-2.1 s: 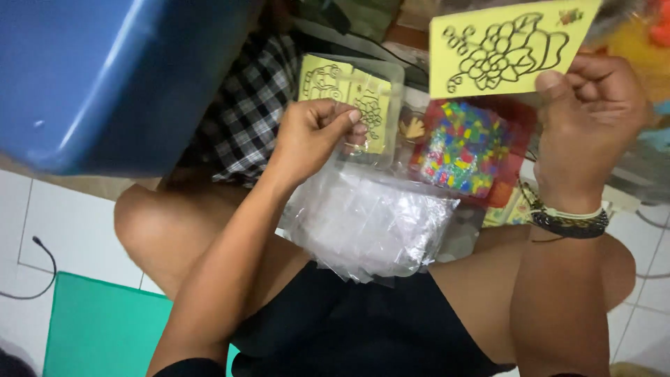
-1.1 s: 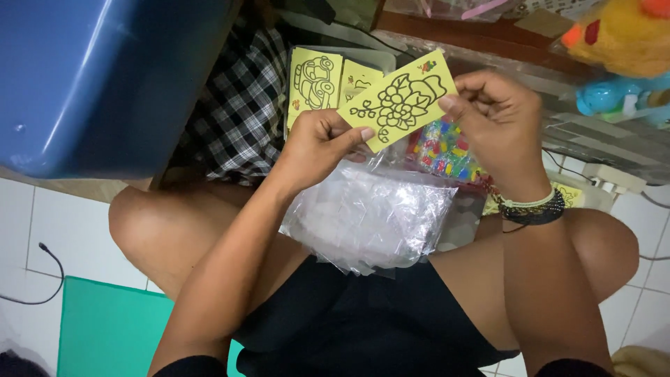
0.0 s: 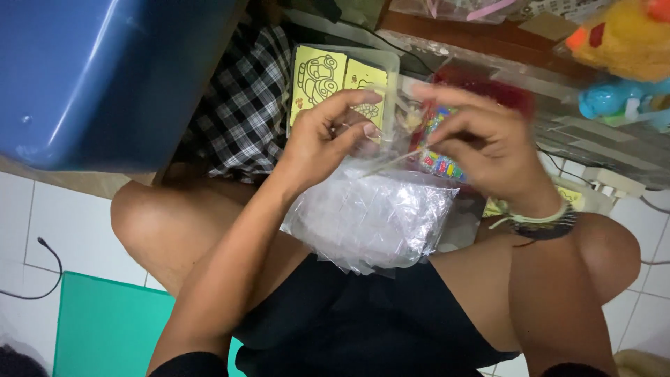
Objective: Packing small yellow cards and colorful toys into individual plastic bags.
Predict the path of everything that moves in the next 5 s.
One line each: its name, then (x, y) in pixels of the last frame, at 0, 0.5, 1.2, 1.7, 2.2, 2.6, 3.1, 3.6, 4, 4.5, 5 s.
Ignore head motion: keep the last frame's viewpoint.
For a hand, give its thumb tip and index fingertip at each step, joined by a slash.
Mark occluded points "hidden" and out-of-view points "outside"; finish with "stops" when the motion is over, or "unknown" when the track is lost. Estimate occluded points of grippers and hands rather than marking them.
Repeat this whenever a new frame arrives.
yellow card with flower drawing: (396, 160) (422, 70) (427, 113) (350, 179) (407, 128) (396, 136) (447, 72) (429, 91) (414, 112) (374, 150) (373, 156)
small clear plastic bag: (387, 124) (387, 116) (363, 95) (351, 87) (377, 107) (389, 132) (395, 134) (395, 142) (394, 140) (378, 144) (379, 147)
left hand: (368, 133)/(377, 101) (363, 117)/(358, 88) (352, 105)/(352, 69) (352, 104)/(359, 83) (370, 139)/(387, 100) (367, 130)/(382, 118) (379, 143)/(389, 129) (375, 139)/(385, 133) (377, 140)/(386, 136) (377, 138)/(382, 140) (379, 136)/(383, 128)
right hand: (433, 147)/(433, 146) (457, 92)/(462, 93) (461, 120)/(456, 101) (383, 172)/(384, 169) (453, 127)/(456, 116) (440, 127)/(443, 120) (490, 82)/(505, 81) (475, 95)/(487, 87) (457, 106)/(461, 87) (404, 142)/(401, 128) (389, 152)/(409, 97)

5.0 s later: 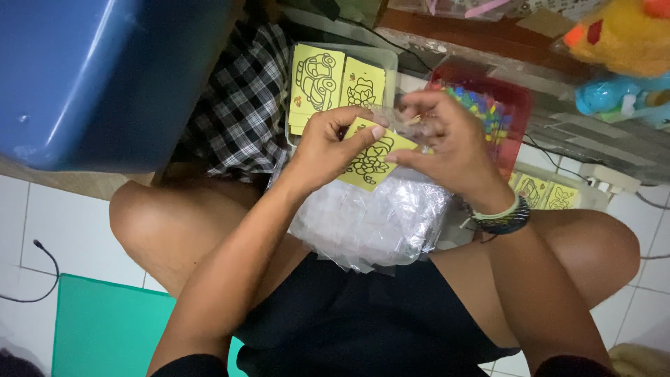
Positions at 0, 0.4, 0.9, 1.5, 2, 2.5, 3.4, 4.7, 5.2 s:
yellow card with flower drawing: (374, 155) (367, 160) (409, 125) (412, 107) (365, 150) (360, 141) (383, 149) (364, 143) (378, 146)
small clear plastic bag: (379, 147) (373, 150) (417, 118) (425, 101) (369, 140) (365, 129) (388, 140) (370, 132) (385, 134)
left hand: (379, 135)/(384, 127) (373, 134)/(378, 129) (368, 131)/(372, 126) (345, 98)/(345, 97) (369, 137)/(368, 123) (360, 126)/(358, 111) (382, 146)/(381, 130) (365, 131)/(364, 113) (374, 137)/(374, 116)
right hand: (389, 152)/(409, 97) (422, 125)/(431, 90) (447, 111)/(451, 104) (463, 99)/(471, 93) (431, 109)/(443, 104) (429, 126)/(426, 119) (409, 125)/(409, 106) (464, 131)/(462, 120) (483, 119)/(496, 105)

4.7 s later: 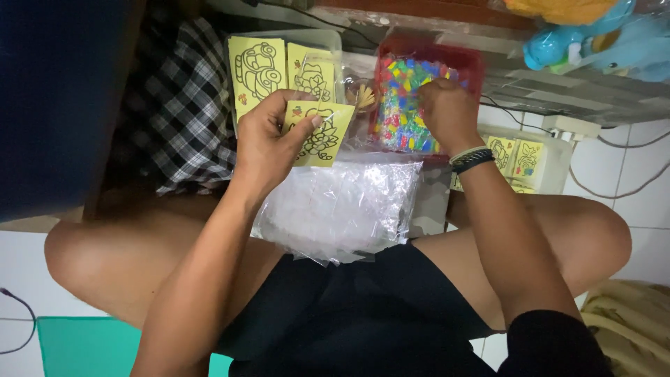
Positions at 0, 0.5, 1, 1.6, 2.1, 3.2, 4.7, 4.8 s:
yellow card with flower drawing: (317, 134) (331, 136) (336, 135) (329, 131) (326, 128) (335, 134) (329, 125) (329, 125)
small clear plastic bag: (321, 121) (337, 122) (341, 124) (336, 116) (332, 119) (335, 121) (330, 116) (330, 121)
strip of colorful packets: hidden (435, 89) (358, 98) (339, 107) (340, 119) (335, 150) (320, 150) (319, 149)
left hand: (316, 121)/(311, 103) (326, 126)/(322, 105) (332, 130)/(327, 110) (327, 123)/(322, 101) (323, 128)/(322, 107) (305, 102)/(328, 101) (307, 107)/(315, 88) (305, 107)/(313, 89)
right hand: (424, 106)/(420, 95) (431, 93)/(440, 77) (367, 106)/(364, 90) (360, 119)/(388, 28) (360, 135)/(356, 108) (360, 98)/(363, 94) (353, 114)/(358, 67) (357, 111)/(356, 83)

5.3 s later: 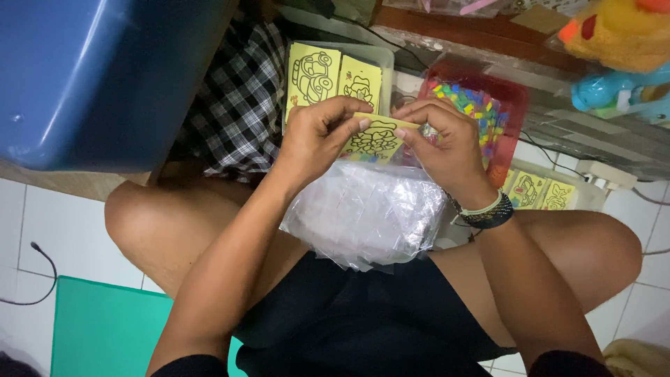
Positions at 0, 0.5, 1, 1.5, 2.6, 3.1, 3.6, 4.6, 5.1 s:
yellow card with flower drawing: (378, 139) (376, 137) (396, 124) hidden (548, 208) (562, 198) stops
small clear plastic bag: (378, 137) (376, 136) (396, 124) hidden (548, 208) (562, 198) stops
strip of colorful packets: (363, 158) (362, 164) (393, 158) hidden hidden (593, 225) hidden hidden hidden
small clear plastic bag: hidden hidden hidden hidden hidden hidden (370, 198) (384, 121) (397, 132)
left hand: (364, 123)/(370, 112) (361, 120)/(358, 120) (365, 125)/(361, 118) (348, 191)/(349, 185) (337, 208)/(357, 175) (363, 200)/(366, 188) (355, 201)/(362, 189) (364, 129)/(361, 113) (373, 146)/(375, 133)
right hand: (393, 131)/(398, 126) (412, 118)/(415, 113) (430, 109)/(437, 104) unknown

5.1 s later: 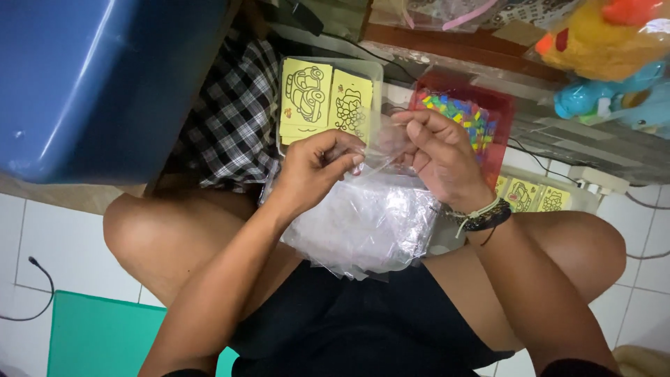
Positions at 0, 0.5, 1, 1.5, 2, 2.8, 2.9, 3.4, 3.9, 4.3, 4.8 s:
small clear plastic bag: (382, 145) (372, 126) (402, 136) (402, 117) (382, 150) (380, 143) (382, 143) (378, 140) (313, 88) (310, 81) (309, 81)
left hand: (360, 158)/(362, 146) (344, 139)/(341, 133) (355, 155)/(355, 150) (351, 142)/(345, 135) (371, 153)/(344, 94) (365, 161)/(364, 148) (364, 159)/(362, 145) (366, 160)/(364, 146) (305, 95)/(299, 87) stops
right hand: (414, 127)/(397, 116) (407, 130)/(412, 103) (453, 111)/(459, 71) (450, 103)/(452, 93) (407, 136)/(406, 131) (399, 140)/(401, 114) (399, 141)/(402, 117) (389, 153)/(391, 147) (350, 140)/(346, 106) (351, 122)/(346, 120) (343, 132)/(343, 133)

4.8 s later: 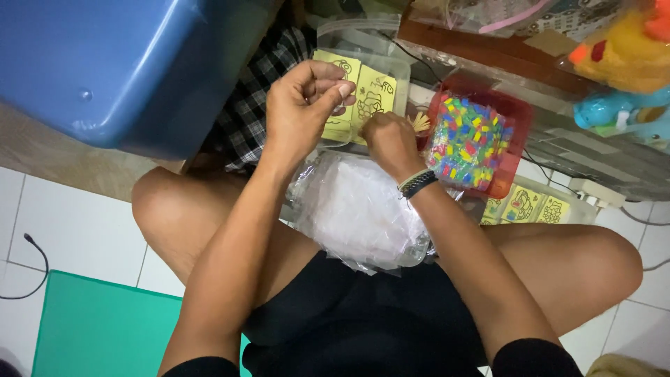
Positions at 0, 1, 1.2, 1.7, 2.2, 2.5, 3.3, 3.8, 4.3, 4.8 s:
small clear plastic bag: (356, 75) (359, 79) (367, 88) (413, 137) (409, 152) (407, 142) (411, 138) (396, 155) (394, 149) (398, 154)
yellow card with flower drawing: (374, 102) (406, 101) (454, 84) (471, 79) (443, 108) (449, 106) (411, 139) (392, 166) (390, 161) (397, 161)
left hand: (347, 90)/(342, 79) (353, 92)/(348, 80) (359, 99)/(356, 89) (397, 147)/(397, 139) (399, 154)/(400, 150) (398, 153)/(403, 143) (395, 150)/(395, 145) (393, 148)/(399, 135) (391, 145)/(395, 133) (394, 152)/(399, 133)
right hand: (367, 130)/(367, 131) (406, 109)/(408, 112) (475, 97)/(481, 82) (515, 91)/(531, 84) (490, 103)/(496, 87) (496, 99)/(497, 86) (440, 125)/(443, 120) (429, 140)/(440, 107) (433, 138)/(443, 111) (421, 150)/(422, 146)

